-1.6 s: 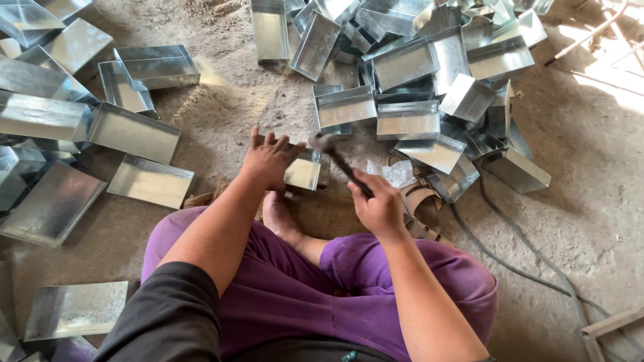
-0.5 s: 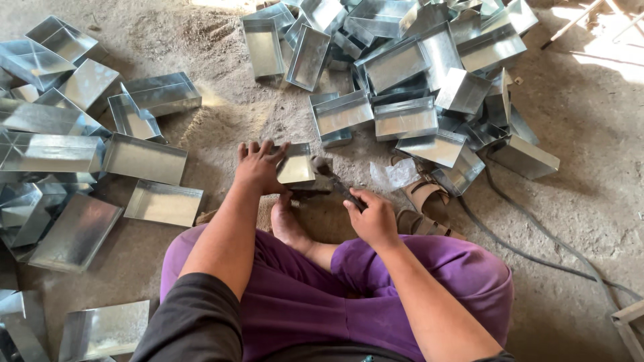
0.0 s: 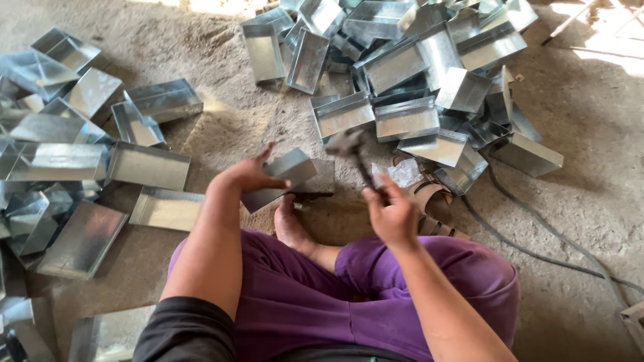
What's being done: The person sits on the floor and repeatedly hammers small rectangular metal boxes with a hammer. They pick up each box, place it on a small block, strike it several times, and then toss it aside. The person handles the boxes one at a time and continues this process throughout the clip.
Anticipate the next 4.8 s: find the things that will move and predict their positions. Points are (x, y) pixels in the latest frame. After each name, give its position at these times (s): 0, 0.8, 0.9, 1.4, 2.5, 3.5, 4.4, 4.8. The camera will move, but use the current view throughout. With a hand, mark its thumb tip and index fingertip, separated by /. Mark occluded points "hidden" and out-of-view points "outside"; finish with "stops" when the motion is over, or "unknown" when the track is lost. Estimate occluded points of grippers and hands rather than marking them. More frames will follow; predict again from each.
ball-peen hammer: (359, 163) (340, 172) (344, 168) (349, 190) (344, 194) (366, 171) (360, 174) (355, 168)
rectangular sheet-metal box: (279, 180) (275, 178) (277, 178) (291, 162) (421, 65) (390, 100) stops
rectangular sheet-metal box: (113, 336) (113, 336) (113, 336) (113, 336) (113, 336) (113, 336) (135, 234) (243, 144)
left hand: (289, 186)/(269, 143) (287, 170)/(264, 151) (291, 174)/(266, 145) (295, 194)/(286, 133) (424, 102)/(432, 34) (161, 241)/(120, 222) (130, 226)/(134, 214) (259, 133)/(260, 125)
right hand: (368, 189)/(378, 175) (350, 189)/(355, 179) (353, 190)/(358, 179) (348, 205)/(354, 195) (342, 213)/(351, 198) (358, 188)/(368, 185) (357, 185)/(357, 183) (355, 187)/(360, 175)

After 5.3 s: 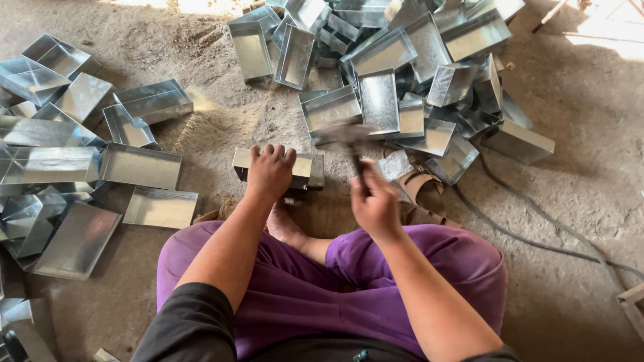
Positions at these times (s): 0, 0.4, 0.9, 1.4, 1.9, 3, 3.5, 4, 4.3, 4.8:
ball-peen hammer: (354, 157) (380, 142) (312, 132) (299, 148) (300, 149) (416, 151) (353, 158) (352, 166) (342, 174) (346, 172)
rectangular sheet-metal box: (273, 167) (305, 157) (309, 167) (308, 165) (308, 167) (277, 171) (283, 176) (289, 168) (290, 166) (278, 182)
left hand: (286, 162)/(288, 155) (286, 160)/(286, 143) (295, 169)/(285, 145) (296, 170)/(289, 146) (294, 169)/(288, 147) (280, 168)/(288, 160) (278, 162)/(286, 156) (296, 199)/(278, 144) (292, 200)/(279, 145) (280, 175)/(256, 161)
right hand: (354, 181)/(359, 166) (382, 170)/(390, 150) (329, 158)/(327, 149) (314, 166)/(316, 145) (315, 162)/(313, 140) (394, 176)/(397, 162) (355, 178)/(359, 174) (357, 184)/(360, 175) (351, 190)/(356, 179) (352, 188)/(359, 175)

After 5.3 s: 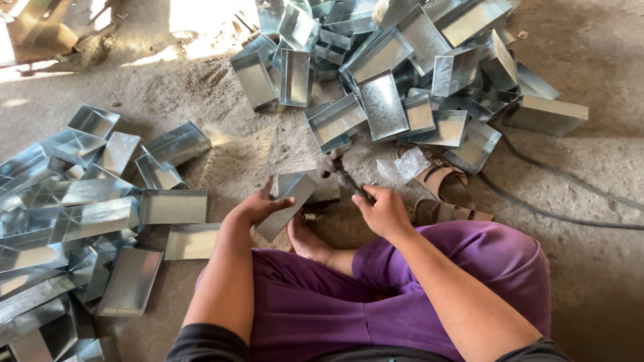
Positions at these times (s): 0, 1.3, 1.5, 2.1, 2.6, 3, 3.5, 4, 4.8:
ball-peen hammer: (344, 177) (369, 147) (384, 149) (460, 126) (298, 163) (396, 131) (340, 167) (341, 169) (330, 197)
rectangular sheet-metal box: (286, 207) (279, 191) (276, 190) (308, 179) (311, 186) (279, 186) (279, 187) (289, 198) (287, 194)
left hand: (294, 204)/(267, 172) (275, 186)/(281, 175) (275, 185)/(280, 178) (286, 184)/(288, 168) (291, 186)/(289, 170) (284, 179)/(292, 171) (287, 181)/(291, 174) (291, 190)/(282, 173) (292, 220)/(278, 170)
right hand: (353, 195)/(359, 190) (370, 176)/(371, 167) (374, 182)/(373, 169) (432, 172)/(430, 154) (315, 180)/(318, 161) (385, 172)/(382, 164) (346, 188)/(350, 175) (347, 187)/(353, 180) (339, 208)/(345, 197)

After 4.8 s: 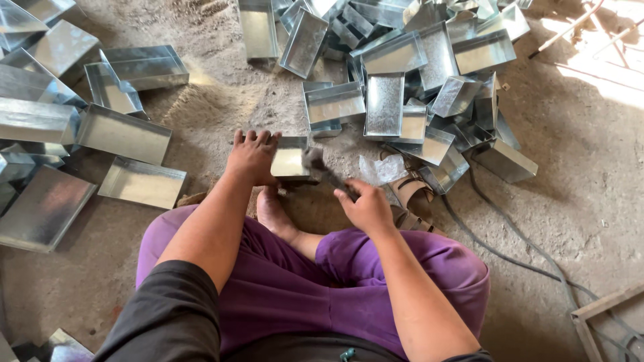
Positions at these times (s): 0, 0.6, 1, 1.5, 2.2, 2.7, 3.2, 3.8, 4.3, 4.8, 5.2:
ball-peen hammer: (330, 176) (338, 165) (471, 165) (343, 160) (346, 158) (340, 163) (347, 160) (308, 182) (329, 190) (337, 206) (328, 191)
rectangular sheet-metal box: (281, 158) (273, 151) (260, 169) (259, 167) (269, 153) (266, 155) (270, 160) (273, 142) (274, 140) (299, 176) (261, 84)
left hand: (277, 187)/(278, 130) (275, 184)/(271, 126) (271, 160)/(239, 136) (276, 159)/(246, 133) (295, 149)/(267, 120) (293, 154)/(266, 123) (259, 152)/(248, 138) (254, 133)/(252, 135) (257, 129)/(252, 122) (296, 160)/(311, 143) (248, 27)/(240, 23)
right hand: (337, 190)/(345, 181) (344, 186)/(350, 181) (427, 190)/(427, 169) (350, 183)/(354, 174) (354, 180)/(358, 172) (349, 183)/(354, 177) (352, 181)/(356, 175) (318, 196)/(324, 187) (329, 200)/(331, 205) (325, 206)/(334, 191) (324, 210)/(337, 189)

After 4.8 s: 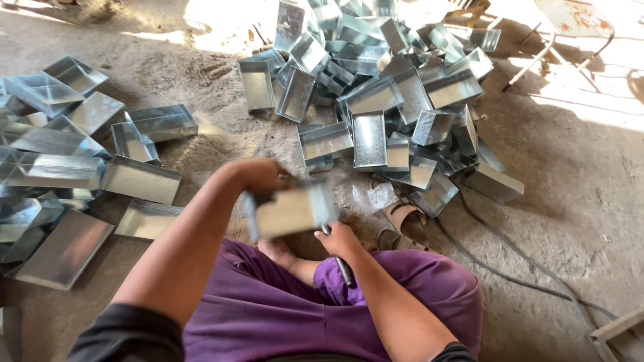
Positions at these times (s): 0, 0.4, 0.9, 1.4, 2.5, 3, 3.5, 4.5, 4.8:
ball-peen hammer: (328, 233) (319, 220) (326, 218) (333, 206) (330, 177) (318, 189) (324, 190) (402, 163) (322, 182)
rectangular sheet-metal box: (291, 209) (248, 137) stops
rectangular sheet-metal box: (148, 219) (148, 219) (148, 219) (148, 219) (261, 183) (266, 182) (267, 186) (276, 166) (274, 166)
left hand: (280, 191)/(294, 176) (229, 90)/(224, 87) (149, 273)/(143, 269) (160, 244)/(160, 226) (271, 210)/(267, 174) (272, 209)/(261, 161) (278, 213)/(263, 166) (287, 196)/(261, 149) (286, 195)/(258, 149)
right hand: (316, 234)/(325, 220) (316, 238)/(328, 218) (320, 235)/(330, 220) (329, 225)/(334, 221) (333, 204)/(340, 190) (323, 212)/(328, 204) (328, 213)/(333, 214) (368, 195)/(370, 184) (333, 209)/(339, 196)

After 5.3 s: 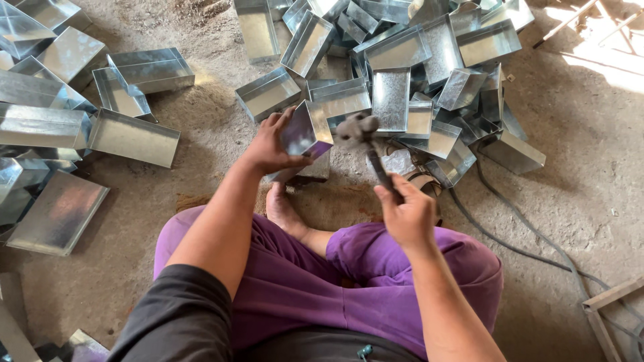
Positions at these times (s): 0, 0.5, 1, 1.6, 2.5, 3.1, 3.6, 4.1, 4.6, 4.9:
ball-peen hammer: (373, 157) (435, 155) (356, 154) (361, 156) (329, 128) (357, 129) (404, 160) (390, 162) (415, 142) (362, 157)
rectangular sheet-metal box: (303, 136) (271, 165) (281, 143) (295, 147) (321, 146) (315, 147) (304, 167) (295, 142) (293, 149) (292, 149)
left hand: (308, 165)/(287, 107) (284, 153)/(251, 139) (295, 172)/(273, 115) (275, 137)/(278, 127) (302, 147)/(300, 129) (298, 146)/(290, 129) (311, 150)/(323, 136) (279, 134)/(282, 123) (294, 141)/(300, 139) (294, 140)/(299, 140)
right hand: (379, 184)/(382, 172) (396, 180)/(396, 172) (358, 179)/(359, 186) (362, 182)/(362, 183) (344, 159)/(351, 135) (367, 165)/(371, 143) (399, 183)/(397, 187) (386, 187)/(384, 190) (397, 183)/(400, 171) (366, 185)/(373, 171)

